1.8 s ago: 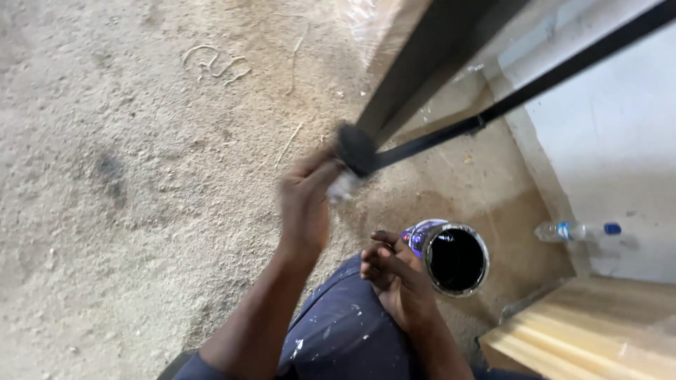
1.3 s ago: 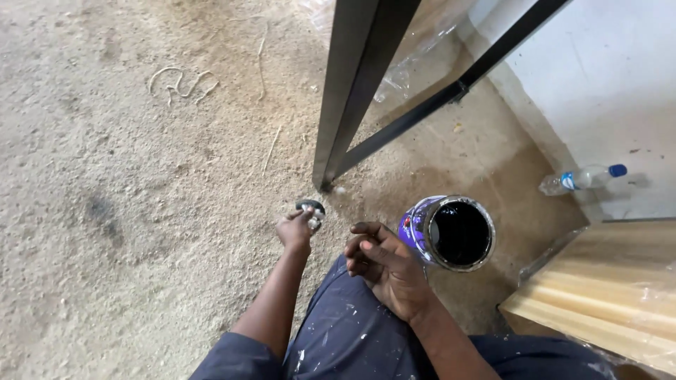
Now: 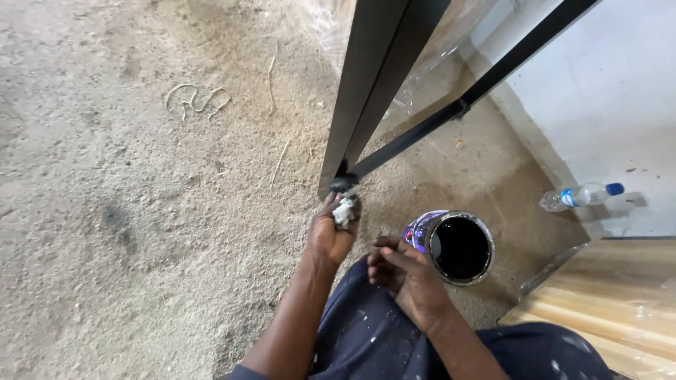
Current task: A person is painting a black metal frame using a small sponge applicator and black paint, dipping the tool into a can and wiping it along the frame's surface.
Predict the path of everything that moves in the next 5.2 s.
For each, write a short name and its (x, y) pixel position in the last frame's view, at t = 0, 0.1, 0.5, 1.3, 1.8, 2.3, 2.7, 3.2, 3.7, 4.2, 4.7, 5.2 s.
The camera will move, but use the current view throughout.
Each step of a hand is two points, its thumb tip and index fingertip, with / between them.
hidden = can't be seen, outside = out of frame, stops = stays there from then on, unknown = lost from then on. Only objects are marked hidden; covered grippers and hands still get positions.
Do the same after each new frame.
paint-soaked sponge applicator: (343, 197) (355, 188) (458, 239) (450, 229) (469, 224) (467, 219) (466, 226) (449, 236) (458, 233) (452, 236) (454, 233) (450, 229)
left hand: (335, 198)/(338, 188) (346, 193)/(348, 179) (444, 232)/(453, 231) (426, 190)/(424, 193) (437, 213)/(436, 204) (464, 211)/(458, 207) (412, 189)/(373, 162) (415, 188)/(413, 183) (415, 190)/(402, 168) (424, 178)/(424, 181) (423, 186)/(419, 182) (424, 175)/(426, 191)
right hand: (386, 251)/(376, 242) (398, 250)/(389, 243) (474, 254)/(447, 243) (450, 225)/(453, 215) (470, 233)/(466, 220) (472, 229)/(470, 215) (465, 227)/(466, 217) (452, 232)/(452, 235) (457, 222)/(458, 224) stops

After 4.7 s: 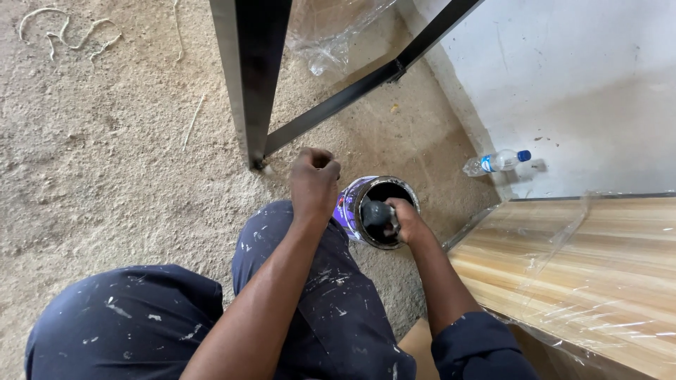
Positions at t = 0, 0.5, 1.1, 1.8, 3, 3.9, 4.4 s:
paint-soaked sponge applicator: (379, 215) (376, 211) (377, 214) (380, 215) (273, 185) (247, 108) (270, 73)
left hand: (336, 164)/(333, 159) (336, 152)/(338, 170) (339, 160)/(341, 157) (332, 152)/(339, 169) (176, 174)/(147, 169) (186, 167)/(175, 157) (184, 168)/(178, 160)
right hand: (385, 203)/(384, 207) (382, 206)/(383, 210) (377, 203)/(379, 205) (387, 204)/(386, 210) (274, 184)/(277, 179) (247, 72)/(236, 82) (256, 70)/(281, 77)

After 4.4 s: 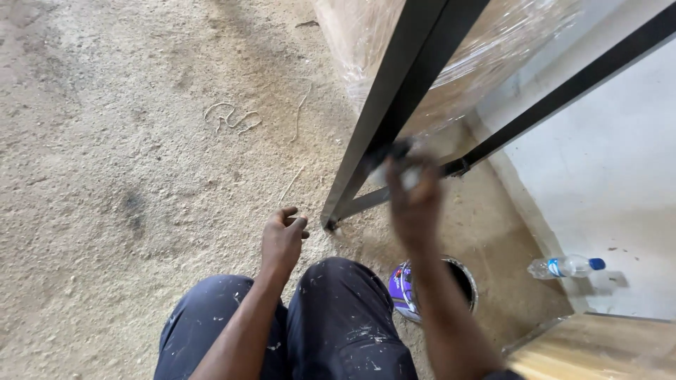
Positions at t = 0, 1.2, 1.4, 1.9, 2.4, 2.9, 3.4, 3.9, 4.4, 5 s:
paint-soaked sponge applicator: (393, 163) (403, 130) (411, 128) (341, 219) (351, 226) (360, 210) (468, 87) (373, 236) (435, 281) (428, 284)
left hand: (304, 218)/(295, 212) (318, 224)/(317, 217) (317, 227)/(317, 220) (327, 240)/(327, 232) (323, 237)/(325, 227) (325, 236)/(323, 225) (327, 220)/(325, 211) (346, 216)/(346, 212) (391, 237)/(379, 240) (391, 234)/(382, 239)
right hand: (386, 161)/(398, 166) (419, 125)/(412, 114) (404, 128)/(406, 106) (340, 218)/(338, 214) (352, 229)/(346, 220) (361, 200)/(357, 191) (465, 90)/(487, 69) (381, 230)/(381, 231) (434, 280)/(438, 271) (436, 281)/(432, 288)

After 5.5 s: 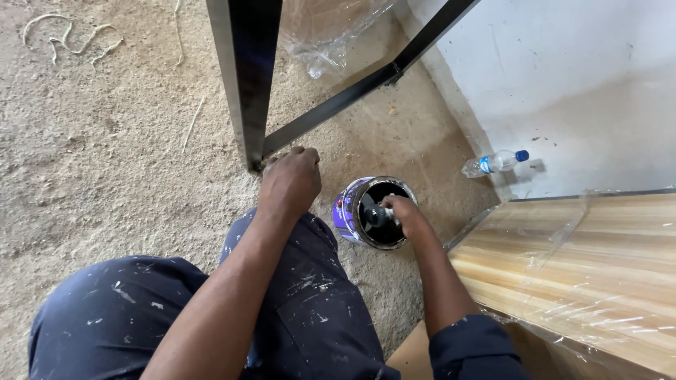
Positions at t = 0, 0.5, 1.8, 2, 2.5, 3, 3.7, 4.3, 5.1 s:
paint-soaked sponge applicator: (378, 214) (376, 215) (376, 209) (373, 213) (378, 214) (380, 212) (360, 118) (190, 60) hidden
left hand: (313, 167)/(314, 168) (312, 167)/(317, 167) (323, 169)/(315, 172) (324, 169)/(315, 173) (326, 169)/(317, 173) (328, 167)/(320, 171) (294, 147)/(291, 144) (143, 125)/(139, 104) outside
right hand: (382, 201)/(382, 202) (371, 206)/(379, 205) (377, 200)/(378, 203) (370, 203)/(378, 203) (381, 203)/(383, 209) (384, 203)/(386, 206) (381, 110)/(361, 93) (196, 64)/(209, 65) unknown

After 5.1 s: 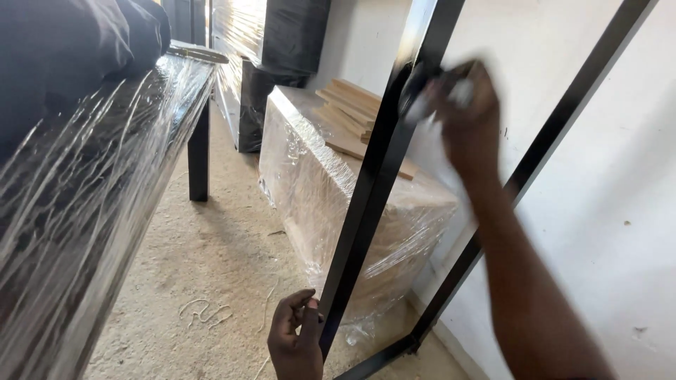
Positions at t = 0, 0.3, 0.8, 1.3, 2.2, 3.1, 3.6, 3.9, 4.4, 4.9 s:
paint-soaked sponge applicator: (423, 93) (344, 297) (401, 68) outside outside (409, 100) (374, 292) (359, 374) outside outside
left hand: (315, 306)/(314, 295) (315, 283)/(313, 272) (359, 194)/(342, 145) (318, 185)/(304, 146) (295, 192)/(284, 180) (300, 218)/(287, 214) (313, 265)/(302, 260) (310, 305)/(310, 305) (416, 376)/outside outside
right hand: (431, 84)/(441, 83) (351, 307)/(343, 298) (413, 89)/(397, 71) outside outside (398, 123)/(403, 126) (319, 347)/(320, 349) (357, 373)/(364, 359) outside outside

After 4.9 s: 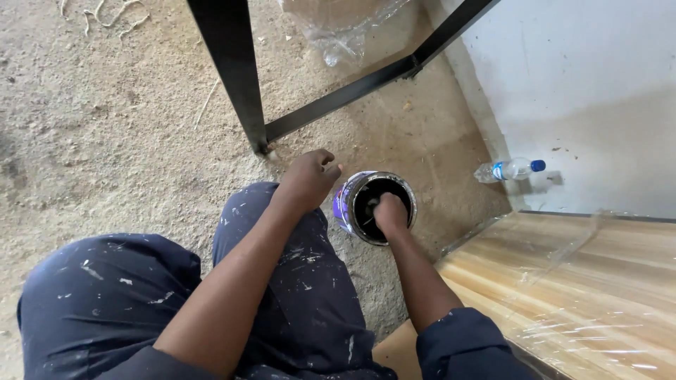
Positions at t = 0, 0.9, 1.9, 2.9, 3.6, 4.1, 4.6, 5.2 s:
paint-soaked sponge applicator: (374, 205) (369, 211) (301, 137) hidden (259, 131) (278, 151) (277, 160) (272, 146)
left hand: (336, 171)/(330, 161) (342, 168)/(337, 162) (201, 152)/(226, 165) (151, 134)/(185, 153) (161, 152)/(186, 170) (178, 163)/(197, 182) (179, 168)/(200, 185) (153, 170)/(177, 184)
right hand: (383, 204)/(382, 209) (363, 202)/(368, 202) (308, 141)/(304, 120) unknown

